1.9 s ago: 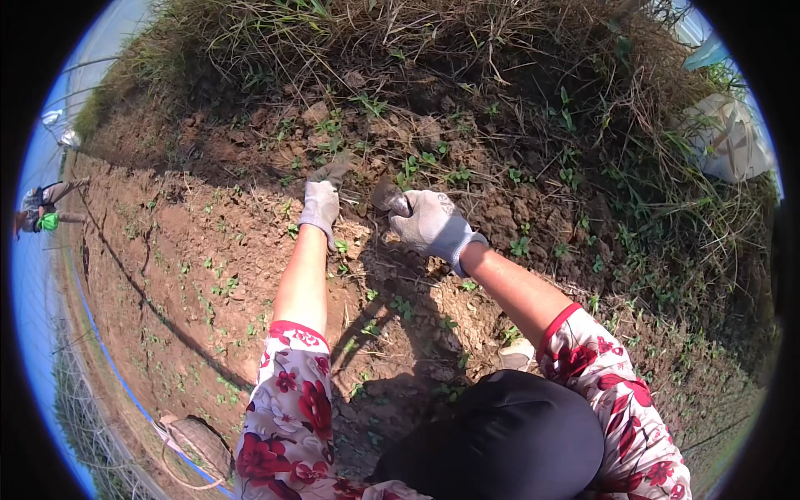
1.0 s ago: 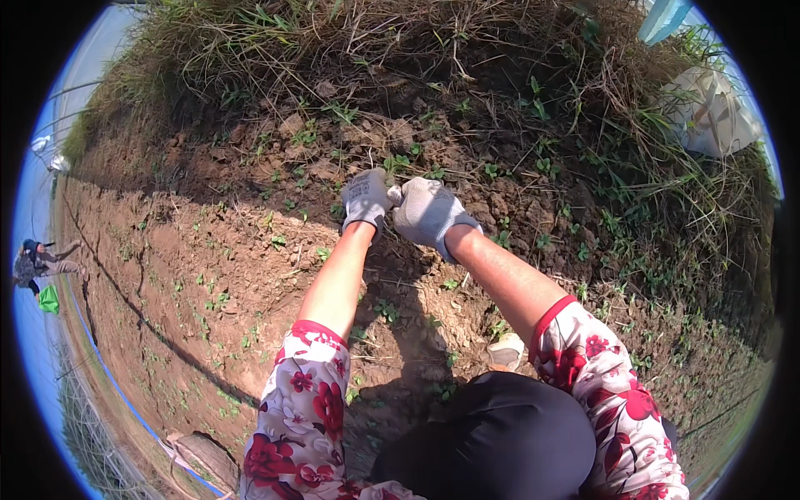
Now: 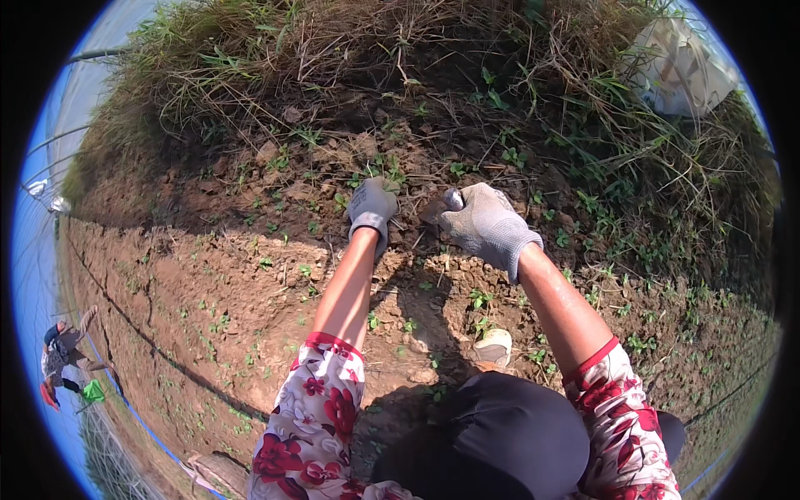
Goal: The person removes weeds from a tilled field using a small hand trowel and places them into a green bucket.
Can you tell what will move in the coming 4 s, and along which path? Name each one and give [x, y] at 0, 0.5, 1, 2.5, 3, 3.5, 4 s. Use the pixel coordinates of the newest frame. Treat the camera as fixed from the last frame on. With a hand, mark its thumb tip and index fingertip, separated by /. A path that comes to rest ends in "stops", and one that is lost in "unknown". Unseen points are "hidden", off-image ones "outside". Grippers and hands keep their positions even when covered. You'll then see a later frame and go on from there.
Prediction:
small metal hand trowel: [442, 204] [442, 210] [435, 152] [600, 360] [655, 335] [650, 264] [633, 208]
bunch of green weeds: [389, 181] [384, 176] [400, 123] [600, 135] [630, 209] [596, 212] hidden
left hand: [396, 188]/[391, 190] [396, 190]/[395, 186] [409, 134]/[389, 122] [607, 148]/[607, 139] [626, 217]/[622, 217] [596, 218]/[592, 211] [594, 221]/[591, 208]
right hand: [445, 207]/[457, 225] [437, 222]/[450, 226] [438, 158]/[449, 170] [592, 387]/[594, 372] [649, 354]/[644, 348] [651, 283]/[647, 279] [633, 219]/[631, 221]

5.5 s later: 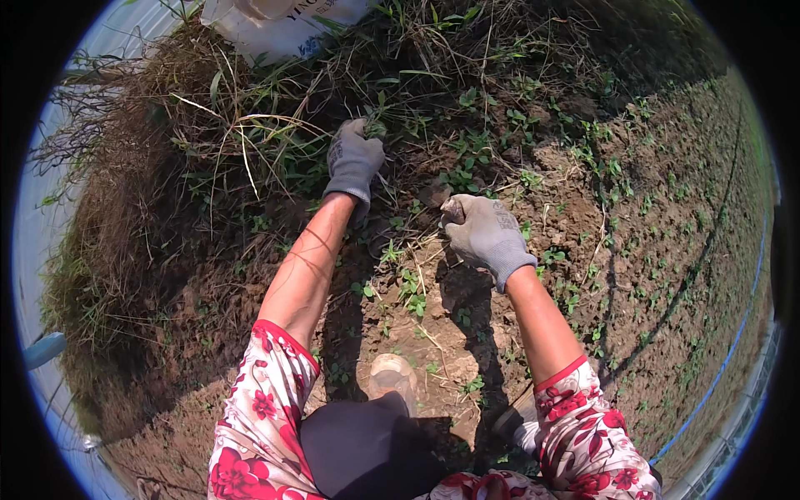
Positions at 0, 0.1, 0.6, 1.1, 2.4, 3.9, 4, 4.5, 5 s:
small metal hand trowel: [446, 205] [454, 201] [440, 149] [421, 144] [406, 155] [411, 215] [410, 213] [399, 204] [394, 222]
bunch of green weeds: [374, 130] [374, 126] [418, 133] [405, 117] [393, 129] [361, 192] [364, 191] [379, 208] [377, 196]
left hand: [376, 138]/[372, 126] [372, 137]/[372, 118] [417, 135]/[407, 120] [409, 121]/[404, 119] [386, 144]/[379, 132] [350, 212]/[336, 158] [352, 216]/[338, 156] [369, 222]/[377, 193] [355, 213]/[360, 204]
right hand: [451, 224]/[452, 210] [463, 223]/[463, 209] [443, 158]/[450, 169] [416, 150]/[419, 148] [413, 163]/[415, 162] [418, 224]/[436, 222] [415, 223]/[429, 219] [396, 214]/[412, 221] [393, 236]/[407, 236]

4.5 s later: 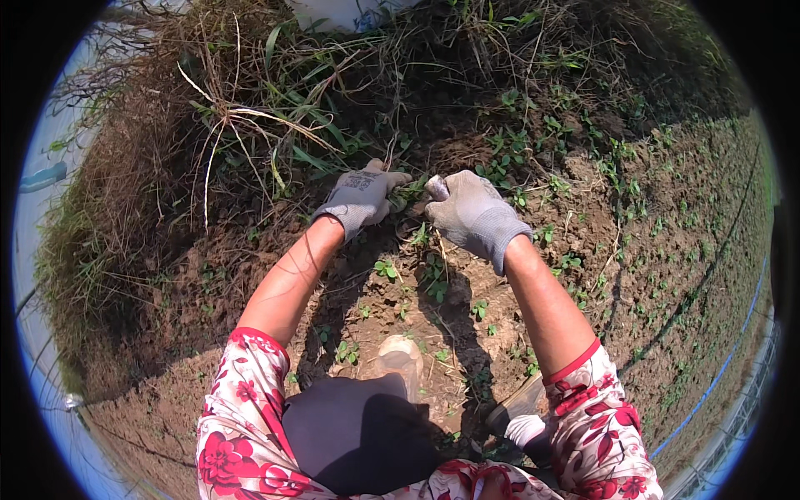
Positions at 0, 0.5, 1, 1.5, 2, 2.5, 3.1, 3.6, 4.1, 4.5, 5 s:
small metal hand trowel: [434, 189] [425, 206] [428, 210] [444, 205] [420, 202] [424, 211] [452, 196] [474, 210] [421, 179] [356, 125] [383, 161]
bunch of green weeds: [406, 190] [404, 178] [391, 176] [397, 171] [389, 166] [349, 137] [436, 171] [357, 91] [367, 139] [337, 135] [293, 112]
left hand: [394, 203]/[406, 175] [380, 192]/[386, 183] [392, 184]/[386, 175] [372, 183]/[383, 167] [372, 183]/[380, 171] [350, 154]/[351, 132] [413, 179]/[419, 166] [347, 104]/[343, 91] [368, 146]/[348, 129] [327, 147]/[321, 141] [298, 122]/[292, 119]
right hand: [432, 198]/[444, 208] [423, 219]/[435, 221] [430, 224]/[435, 221] [447, 215]/[447, 213] [418, 216]/[428, 220] [432, 225]/[439, 229] [446, 208]/[453, 208] [479, 225]/[486, 225] [424, 197]/[431, 191] [357, 144]/[373, 148] [380, 165]/[386, 169]

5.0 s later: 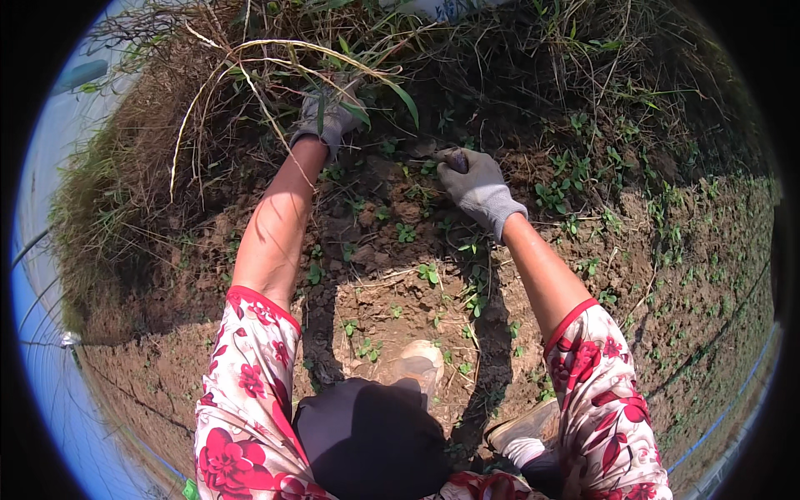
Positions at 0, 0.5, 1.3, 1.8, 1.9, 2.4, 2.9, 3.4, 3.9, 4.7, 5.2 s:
small metal hand trowel: [448, 160] [435, 142] [471, 199] [454, 201] [449, 197] [443, 190] [441, 202] [438, 211] [499, 219] [633, 197] [629, 171]
bunch of green weeds: [356, 90] [405, 125] [416, 161] [428, 171] [428, 174] [427, 166] [407, 148] [422, 156] [404, 86] [564, 168] [560, 148]
left hand: [361, 101]/[354, 97] [389, 134]/[389, 119] [406, 174]/[407, 158] [422, 197]/[412, 171] [419, 194]/[415, 173] [416, 181]/[411, 169] [401, 164]/[398, 146] [411, 172]/[402, 154] [425, 105]/[429, 96] [551, 172]/[561, 154] [547, 151]/[549, 143]
right hand: [444, 163]/[449, 169] [430, 157]/[439, 158] [490, 240]/[490, 220] [466, 228]/[475, 219] [458, 223]/[470, 217] [453, 207]/[461, 207] [446, 226]/[454, 221] [442, 245]/[439, 235] [511, 284]/[502, 245] [644, 221]/[641, 218] [636, 174]/[642, 188]

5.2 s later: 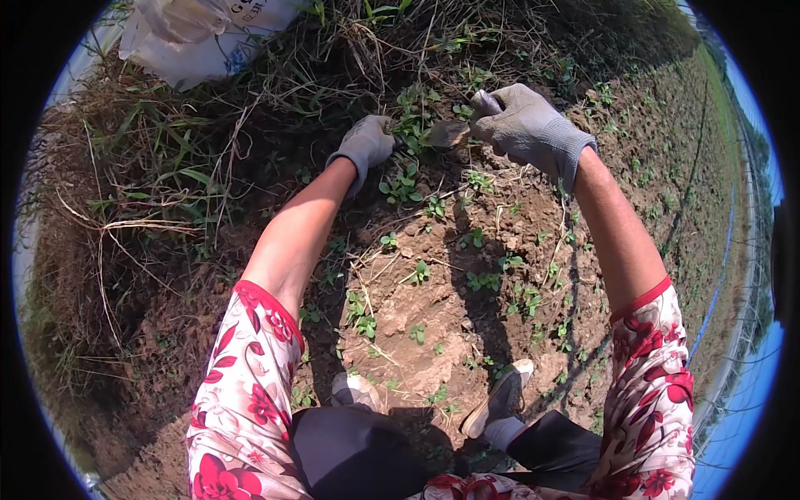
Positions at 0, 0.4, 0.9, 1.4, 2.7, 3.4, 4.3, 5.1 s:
small metal hand trowel: [465, 124] [445, 141] [444, 100] [427, 128] [491, 135] [502, 143] [493, 127] [626, 298]
bunch of green weeds: [404, 130] [393, 134] [397, 126] [398, 129] [436, 122] [440, 107] [423, 96] [272, 170]
left hand: [390, 140]/[392, 130] [390, 143]/[386, 131] [395, 141]/[390, 131] [389, 142]/[387, 130] [437, 145]/[428, 121] [446, 113]/[441, 105] [459, 125]/[459, 115] [314, 218]/[327, 185]
right hand: [475, 123]/[489, 134] [461, 116]/[476, 121] [463, 87]/[483, 96] [443, 105]/[455, 109] [505, 136]/[513, 143] [511, 155]/[524, 162] [487, 144]/[488, 144] [623, 284]/[626, 284]

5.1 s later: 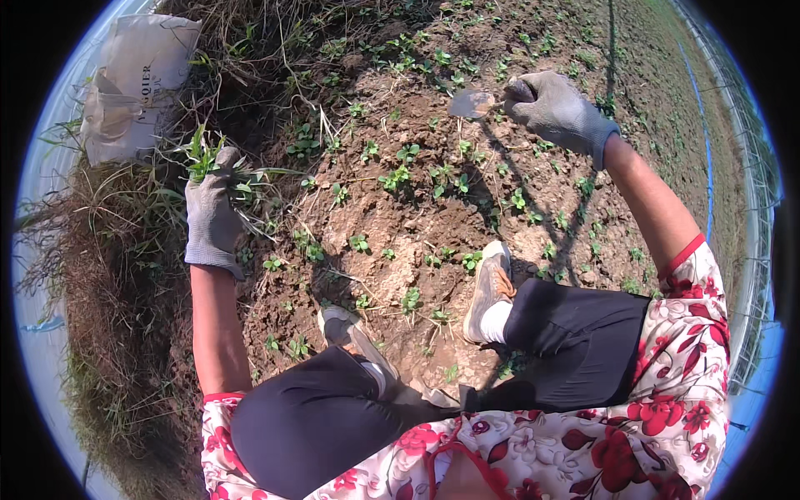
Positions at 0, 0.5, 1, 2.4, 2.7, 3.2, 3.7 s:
small metal hand trowel: [492, 102] [591, 284] [595, 345] [595, 345] [567, 311] [622, 316] [689, 320]
bunch of green weeds: [210, 162] hidden [671, 273] [638, 397] [638, 397] hidden hidden
left hand: [240, 176]/[241, 153] [156, 88]/[208, 26] [678, 349]/[687, 342] unknown
right hand: [512, 106]/[522, 108] [565, 303]/[578, 283] [668, 348]/[671, 309] [627, 367]/[636, 359] [530, 315]/[540, 298] [615, 324]/[616, 321] [677, 301]/[678, 295]

